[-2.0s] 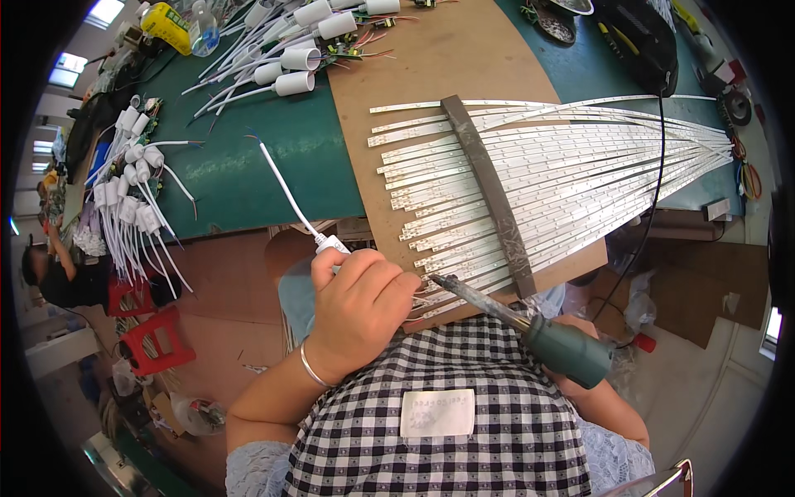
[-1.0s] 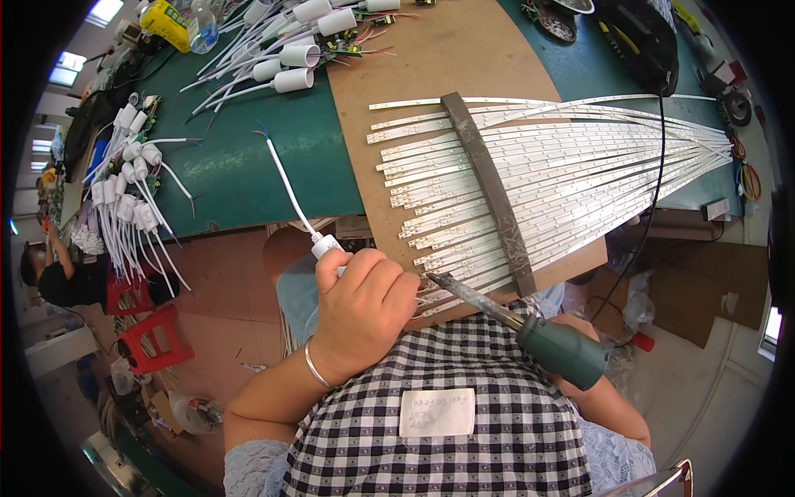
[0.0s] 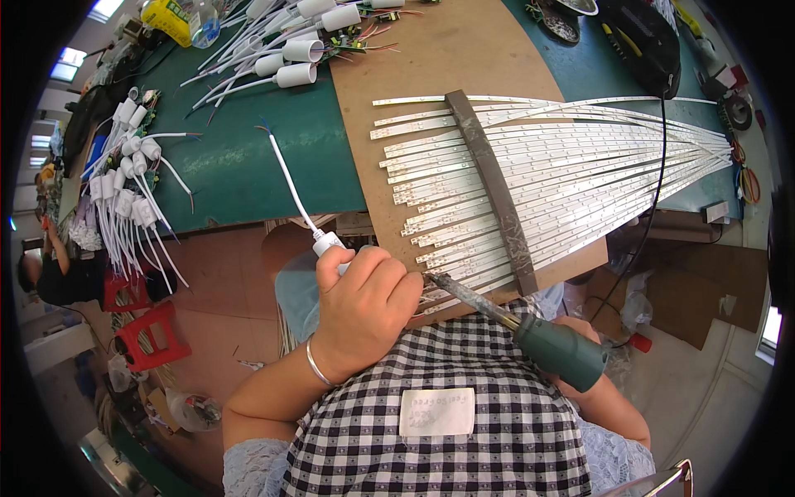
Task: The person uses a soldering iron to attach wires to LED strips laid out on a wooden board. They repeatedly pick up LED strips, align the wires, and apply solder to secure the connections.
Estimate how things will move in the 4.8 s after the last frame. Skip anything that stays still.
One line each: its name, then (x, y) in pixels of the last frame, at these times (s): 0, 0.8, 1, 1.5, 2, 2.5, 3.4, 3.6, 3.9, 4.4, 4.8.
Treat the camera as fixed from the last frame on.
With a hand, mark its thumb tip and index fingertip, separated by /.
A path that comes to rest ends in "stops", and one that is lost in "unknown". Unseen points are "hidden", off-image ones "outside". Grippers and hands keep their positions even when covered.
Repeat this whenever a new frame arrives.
green soldering gun: (540, 339) (542, 335) (541, 334) (545, 336) (540, 334) (570, 326) (576, 321) (577, 325) (571, 323) (567, 324) (556, 338)
right hand: (533, 369)/(539, 337) (533, 366)/(543, 327) (533, 364)/(544, 324) (536, 368)/(542, 336) (539, 368)/(540, 338) (553, 352)/(548, 330) (559, 350)/(551, 330) (560, 354)/(552, 332) (556, 353)/(550, 331) (550, 355)/(545, 333) (541, 363)/(543, 336)

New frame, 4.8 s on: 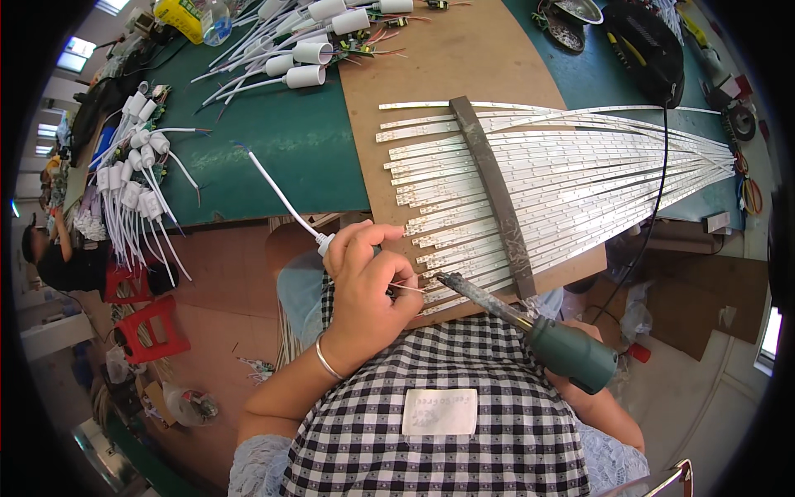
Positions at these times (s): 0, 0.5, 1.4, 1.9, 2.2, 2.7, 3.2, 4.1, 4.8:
green soldering gun: (554, 342) (546, 338) (544, 337) (546, 337) (562, 333) (566, 323) (569, 317) (564, 329) (549, 342)
right hand: (539, 366)/(541, 339) (535, 362)/(536, 338) (534, 363)/(538, 335) (534, 363)/(535, 337) (542, 358)/(540, 334) (548, 350)/(544, 330) (550, 346)/(545, 324) (544, 352)/(542, 335) (537, 363)/(537, 336)

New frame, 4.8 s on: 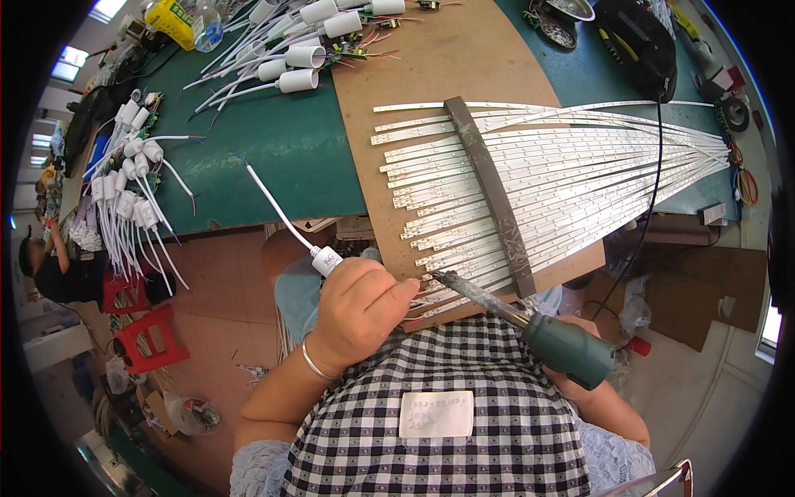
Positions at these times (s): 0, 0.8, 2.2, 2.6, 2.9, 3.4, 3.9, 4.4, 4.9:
green soldering gun: (550, 339) (544, 336) (611, 301) (555, 344) (550, 344) (565, 342) (547, 341) (581, 309) (517, 243)
right hand: (539, 361)/(538, 334) (535, 362)/(539, 331) (612, 332)/(594, 285) (545, 373)/(547, 339) (535, 375)/(546, 332) (545, 370)/(550, 334) (536, 376)/(548, 324) (556, 340)/(544, 311) (513, 300)/(497, 221)

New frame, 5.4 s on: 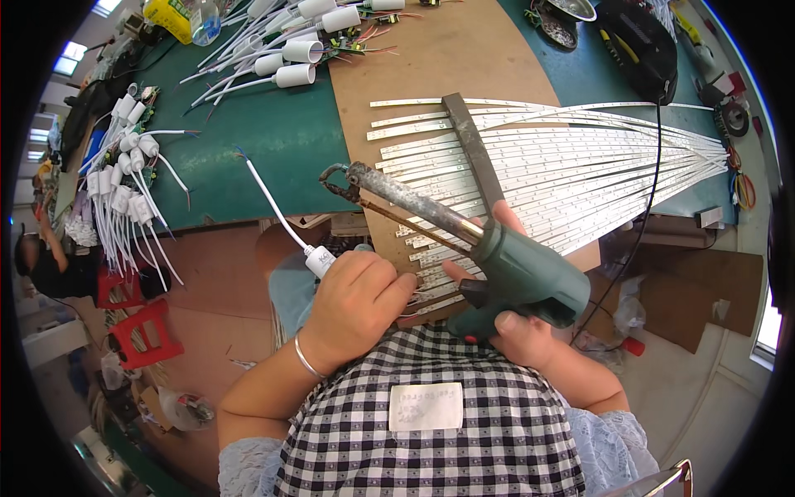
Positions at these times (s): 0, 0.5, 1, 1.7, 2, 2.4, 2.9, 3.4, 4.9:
green soldering gun: (507, 257) (508, 260) (508, 258) (506, 254) (503, 254) (500, 254) (549, 351) (538, 343) (625, 246)
left hand: (400, 300)/(408, 279) (400, 299)/(406, 280) (402, 299)/(411, 283) (400, 284)/(402, 281) (402, 281)/(405, 281) stops
right hand: (501, 322)/(500, 208) (499, 318)/(504, 208) (500, 318)/(500, 208) (500, 316)/(497, 210) (495, 317)/(496, 208) (494, 317)/(494, 210) (537, 371)/(535, 337) (532, 369)/(530, 343) (614, 289)/(600, 233)

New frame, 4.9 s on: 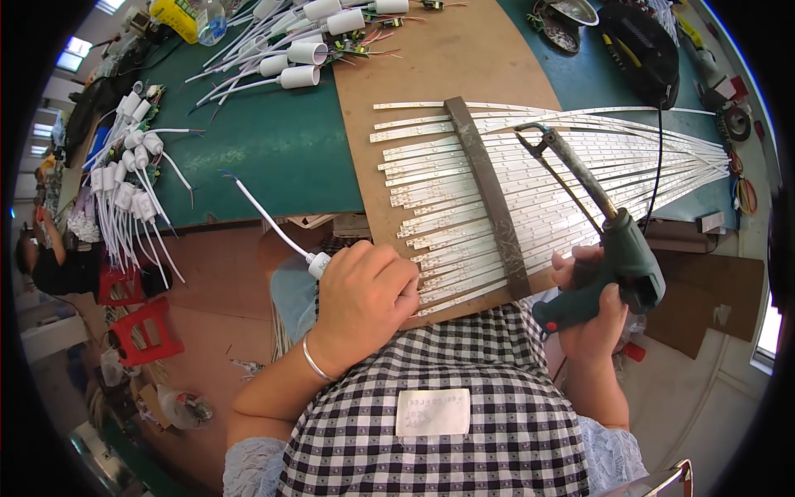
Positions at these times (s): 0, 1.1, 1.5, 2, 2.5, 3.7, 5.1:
green soldering gun: (625, 248) (625, 247) (630, 225) (630, 226) (627, 224) (658, 251) (543, 237)
white end cap with cable and LED driver: (320, 266) (319, 260) (304, 278) (355, 268) (355, 268) hidden hidden
white end cap with cable and LED driver: (308, 52) (308, 52) (308, 52) (308, 52) (321, 102) (321, 192) (319, 236)
left hand: (407, 281)/(404, 281) (404, 287)/(394, 268) (366, 305)/(363, 284) (330, 105)/(327, 88) (317, 118)/(329, 106) (403, 227)/(401, 219) (401, 282)/(409, 279)
right hand: (614, 292)/(599, 236) (613, 290)/(602, 234) (620, 268)/(602, 222) (621, 263)/(601, 223) (622, 264)/(599, 223) (638, 292)/(598, 241) (484, 297)/(487, 281)

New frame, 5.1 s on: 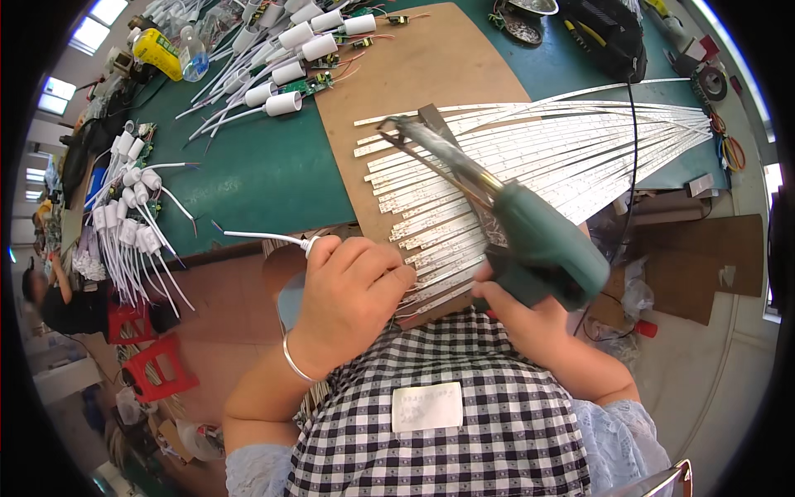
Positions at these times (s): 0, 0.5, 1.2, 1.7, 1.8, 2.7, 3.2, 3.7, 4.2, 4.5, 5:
green soldering gun: (528, 224) (572, 321) (545, 335) (538, 334) (537, 334) (557, 334) (560, 325) (557, 323) (560, 317) (559, 326) (543, 332)
white end cap with cable and LED driver: (317, 248) (330, 258) stops
right hand: (479, 289)/(480, 272) (546, 352)/(538, 327) (545, 356)/(531, 321) (539, 350)/(525, 319) (539, 349)/(528, 319) (550, 349)/(541, 316) (549, 339)/(538, 307) (546, 332)/(534, 308) (544, 343)/(537, 311) (543, 353)/(540, 310) (543, 354)/(533, 318)

